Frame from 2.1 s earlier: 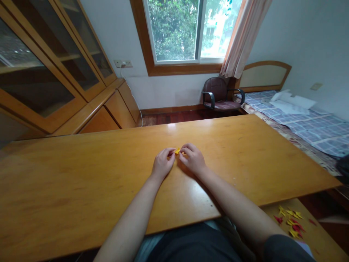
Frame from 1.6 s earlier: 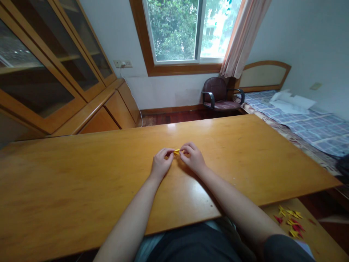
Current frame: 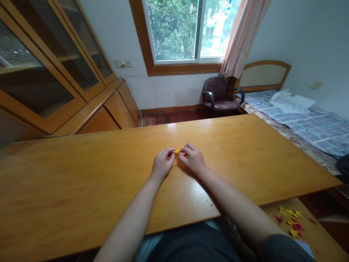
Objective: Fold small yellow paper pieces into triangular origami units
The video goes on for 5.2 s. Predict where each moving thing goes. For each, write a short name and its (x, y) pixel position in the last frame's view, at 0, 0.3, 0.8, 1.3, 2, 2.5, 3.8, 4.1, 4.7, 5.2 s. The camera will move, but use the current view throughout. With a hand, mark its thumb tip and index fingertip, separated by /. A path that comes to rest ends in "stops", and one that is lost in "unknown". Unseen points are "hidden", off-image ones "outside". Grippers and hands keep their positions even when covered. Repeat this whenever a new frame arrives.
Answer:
right hand: (180, 153)/(179, 154) (183, 151)/(182, 153) (180, 153)/(180, 151) (181, 154)/(181, 153) (180, 153)/(180, 145) (181, 153)/(180, 148) (180, 156)/(179, 149) (180, 155)/(178, 152) stops

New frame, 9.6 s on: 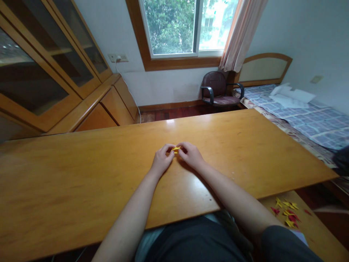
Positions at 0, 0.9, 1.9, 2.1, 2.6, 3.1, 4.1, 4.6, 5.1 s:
right hand: (180, 151)/(177, 148) (174, 155)/(175, 149) (178, 150)/(176, 149) (177, 151)/(176, 147) (178, 149)/(177, 146) (177, 150)/(178, 147) (179, 148)/(180, 146) stops

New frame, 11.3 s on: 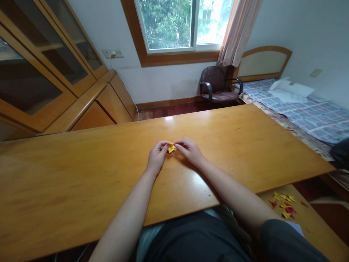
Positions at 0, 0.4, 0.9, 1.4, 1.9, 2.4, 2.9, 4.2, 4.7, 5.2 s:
right hand: (176, 146)/(174, 146) (173, 150)/(175, 146) (174, 149)/(177, 142) (175, 149)/(175, 143) (172, 153)/(173, 141) (175, 149)/(174, 144) (176, 147)/(175, 143) (175, 151)/(172, 139) stops

